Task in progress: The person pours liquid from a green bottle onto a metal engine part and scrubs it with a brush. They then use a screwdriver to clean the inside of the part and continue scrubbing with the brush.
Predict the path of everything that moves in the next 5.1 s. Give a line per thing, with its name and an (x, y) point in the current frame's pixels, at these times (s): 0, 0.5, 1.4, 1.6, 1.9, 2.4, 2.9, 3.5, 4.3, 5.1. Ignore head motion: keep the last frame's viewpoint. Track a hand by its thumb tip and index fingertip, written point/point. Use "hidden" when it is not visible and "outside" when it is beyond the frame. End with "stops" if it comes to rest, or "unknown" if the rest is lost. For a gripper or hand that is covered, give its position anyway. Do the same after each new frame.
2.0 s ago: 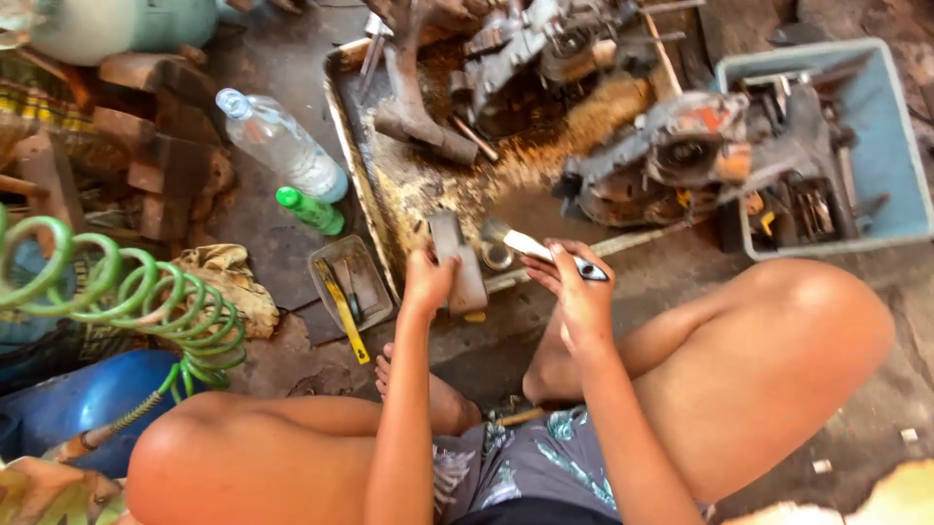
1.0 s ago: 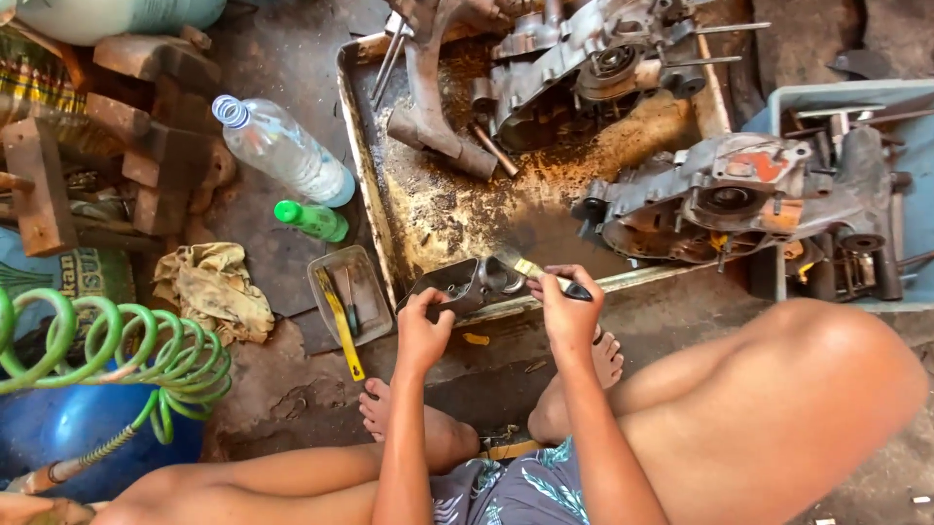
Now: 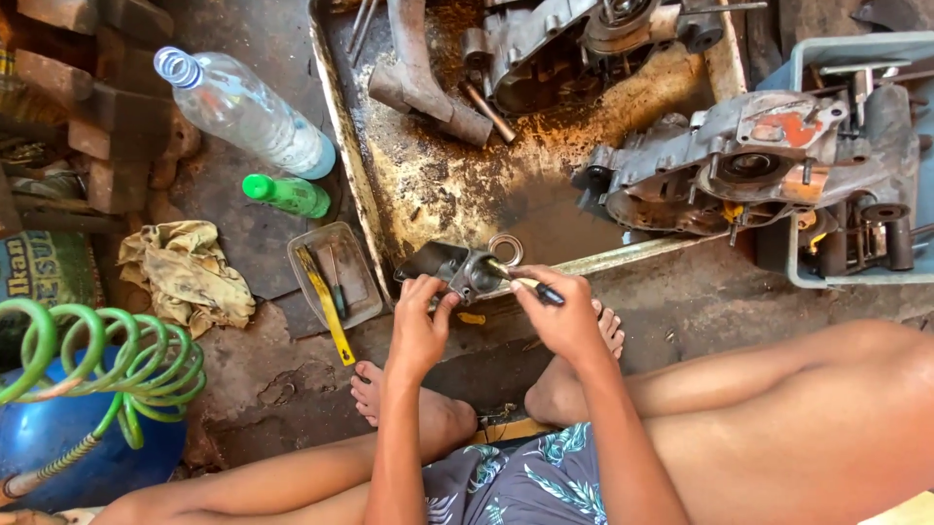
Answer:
small gray metal engine housing: (452, 270) (441, 269) (436, 255) (441, 257) (449, 259) (458, 258) (457, 249) (465, 255) (444, 267) (446, 272)
black-and-white handled paintbrush: (522, 280) (526, 284) (521, 283) (533, 281) (521, 289) (510, 303) (522, 301) (508, 312) (520, 299) (533, 264)
left hand: (456, 295)/(450, 298) (454, 294)/(449, 299) (454, 277)/(450, 289) (453, 280)/(448, 290) (457, 272)/(452, 282) (438, 266)/(441, 272) (425, 251)/(438, 267) (427, 253)/(445, 267) (395, 251)/(410, 254) (389, 254)/(400, 244)
right hand: (519, 292)/(510, 281) (519, 293)/(512, 279) (519, 297)/(510, 286) (527, 288)/(517, 279) (515, 291)/(503, 285) (500, 309)/(496, 301) (511, 310)/(506, 303) (492, 324)/(489, 313) (502, 309)/(502, 304) (529, 273)/(527, 273)

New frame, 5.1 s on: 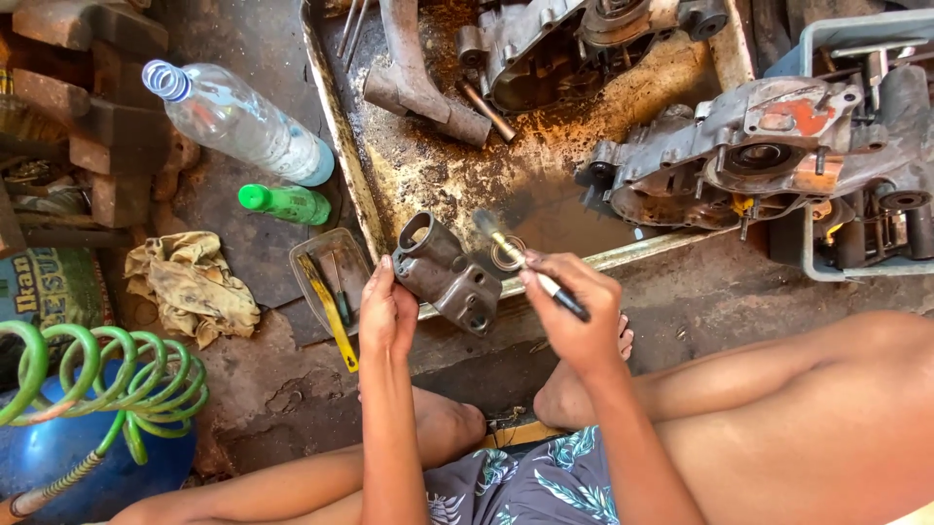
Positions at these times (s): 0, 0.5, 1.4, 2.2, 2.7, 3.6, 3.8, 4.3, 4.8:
small gray metal engine housing: (445, 274) (438, 262) (462, 247) (439, 264) (434, 262) (430, 263) (430, 264) (431, 259) (420, 257)
black-and-white handled paintbrush: (530, 264) (544, 255) (513, 273) (503, 273) (485, 299) (529, 252) (497, 274) (497, 271) (503, 260)
left hand: (387, 258)/(398, 247) (377, 258)/(395, 248) (457, 284)/(448, 281) (428, 304)/(420, 292) (413, 306)/(425, 287) (395, 299)/(404, 282) (395, 298)/(405, 283) (410, 293)/(407, 279) (399, 283)/(403, 272)
right hand: (526, 274)/(524, 274) (538, 264)/(541, 258) (496, 278)/(498, 269) (490, 278)/(492, 265) (484, 311)/(479, 303) (529, 253)/(523, 250) (493, 269)/(486, 269) (500, 257)/(492, 257) (518, 252)/(509, 253)

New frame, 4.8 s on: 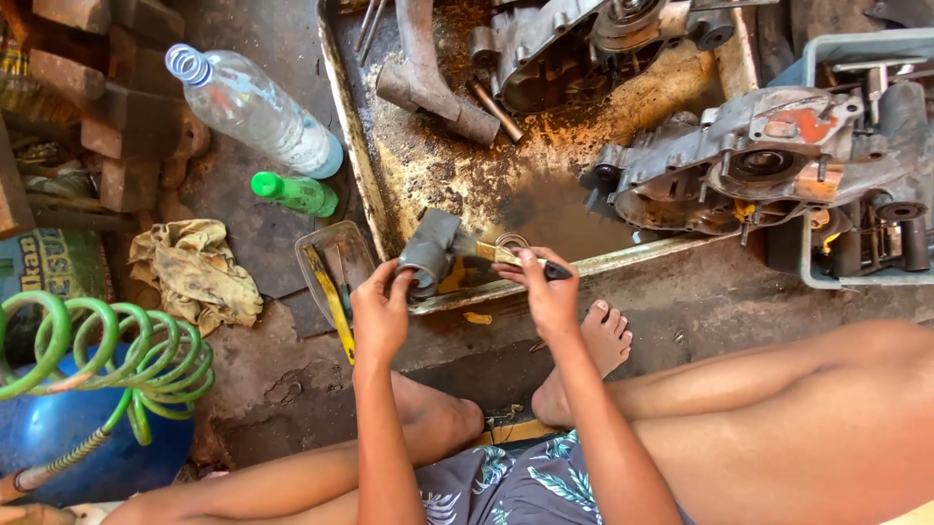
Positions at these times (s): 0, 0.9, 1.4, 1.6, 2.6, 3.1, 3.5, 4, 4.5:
black-and-white handled paintbrush: (511, 258) (496, 250) (517, 245) (522, 247) (486, 264) (518, 255) (507, 257) (506, 247) (522, 244)
left hand: (407, 276)/(411, 265) (365, 273)/(374, 264) (378, 275)/(382, 263) (378, 274)/(383, 265) (375, 283)/(379, 269) (371, 282)/(377, 271) (372, 278)/(379, 269) stops
right hand: (526, 250)/(516, 252) (498, 250)/(493, 246) (522, 237)/(516, 236) (526, 239)/(517, 238) (469, 262)/(462, 265) (518, 254)/(508, 255) (491, 254)/(489, 253) (504, 244)/(495, 244) (512, 242)/(508, 243)

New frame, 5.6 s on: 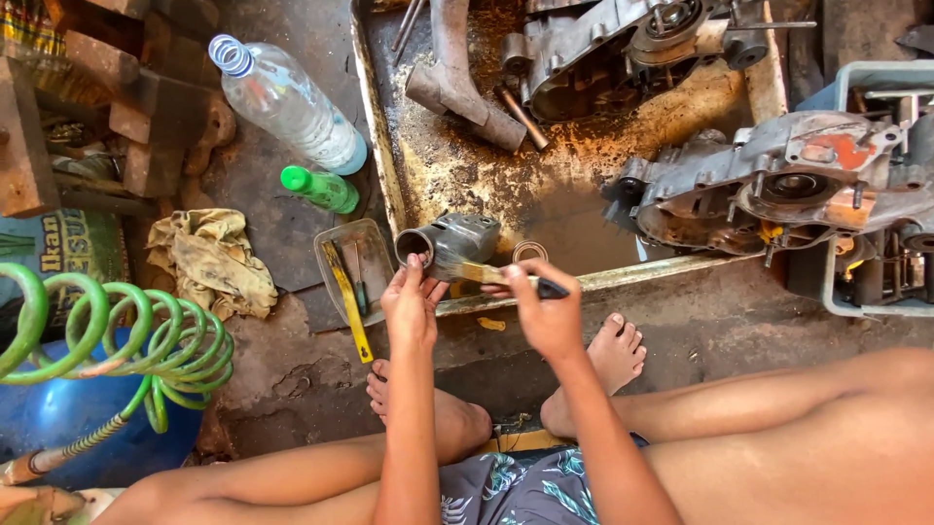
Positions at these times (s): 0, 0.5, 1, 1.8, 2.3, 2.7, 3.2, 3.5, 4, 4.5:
small gray metal engine housing: (448, 245) (451, 244) (452, 244) (471, 246) (459, 244) (464, 233) (475, 235) (472, 238) (466, 247) (468, 244)
black-and-white handled paintbrush: (501, 277) (504, 277) (517, 260) (534, 259) (505, 284) (537, 278) (593, 259) (547, 261) (473, 222) (478, 201)
left hand: (411, 260)/(418, 261) (420, 255)/(423, 256) (422, 256)/(424, 257) (444, 252)/(451, 250) (466, 257)/(465, 252) (491, 266)/(481, 260) (506, 285)/(498, 276) (499, 300)/(492, 289) (506, 303)/(488, 292) (500, 294)/(487, 289)
right hand: (511, 267)/(499, 275) (503, 266)/(494, 272) (526, 253)/(514, 254) (545, 256)/(533, 263) (495, 278)/(494, 284) (534, 277)/(529, 282) (593, 252)/(581, 253) (551, 256)/(545, 256) (466, 218)/(464, 212) (468, 207)/(466, 201)

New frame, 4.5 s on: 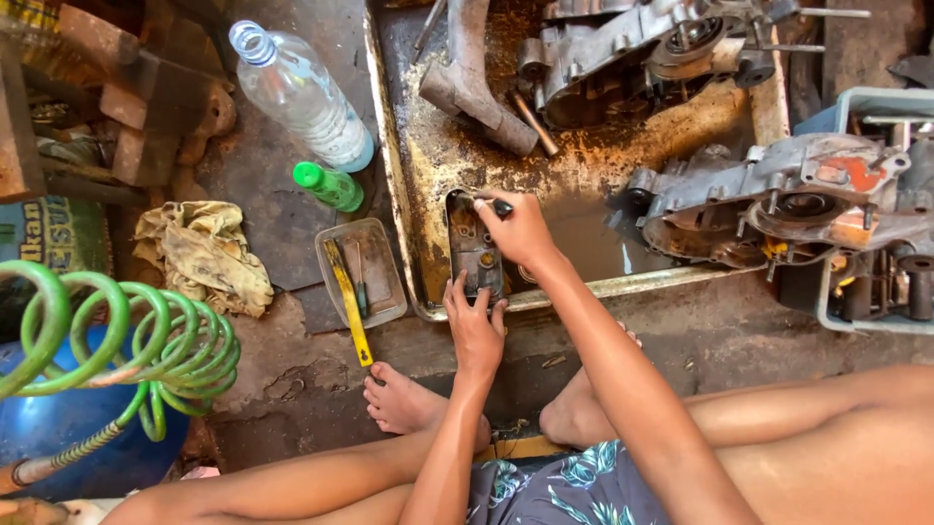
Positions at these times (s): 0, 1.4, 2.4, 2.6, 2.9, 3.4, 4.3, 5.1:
black-and-white handled paintbrush: (489, 206) (486, 250) (476, 253) (474, 240) (473, 241) (477, 218) (492, 222) (464, 235)
left hand: (504, 300)/(491, 294) (506, 301)/(443, 268) (505, 296)/(470, 292) stops
right hand: (478, 211)/(476, 205) (479, 258)/(479, 264) (470, 269)/(488, 274) (469, 254)/(486, 251) (469, 255)/(486, 256) (476, 219)/(473, 214) (483, 230)/(476, 221) (466, 243)/(469, 239)

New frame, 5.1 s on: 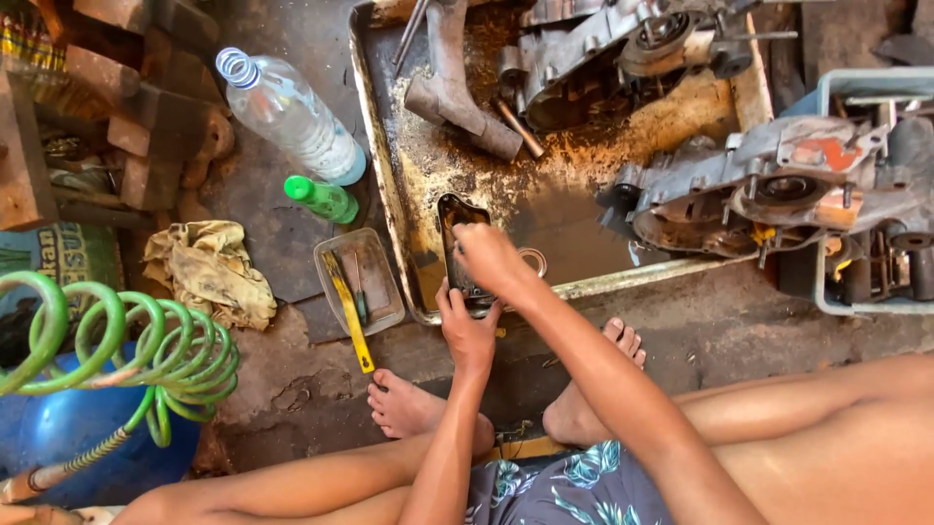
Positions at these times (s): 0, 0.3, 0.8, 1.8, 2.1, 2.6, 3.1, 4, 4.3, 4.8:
small gray metal engine housing: (460, 245) (471, 226) (466, 221) (473, 249) (474, 251) (479, 251) (477, 252) (478, 265) stops
black-and-white handled paintbrush: (457, 242) (459, 252) (467, 223) (498, 222) (512, 241) (509, 234) (503, 228) (496, 242) (495, 243) (505, 247)
left hand: (500, 298)/(465, 294) (497, 302)/(469, 292) (491, 300)/(467, 281) (500, 290)/(447, 281) (468, 291)/(456, 286) (475, 289)/(469, 285) (449, 273)/(453, 276) (455, 294)/(453, 290) stops
right hand: (459, 250)/(462, 246) (460, 255)/(457, 253) (456, 244)/(457, 242) (492, 230)/(490, 224) (504, 244)/(498, 240) (494, 229)/(487, 225) (499, 236)/(500, 236) (494, 251)/(496, 256) (481, 251)/(479, 249) (493, 257)/(494, 265)

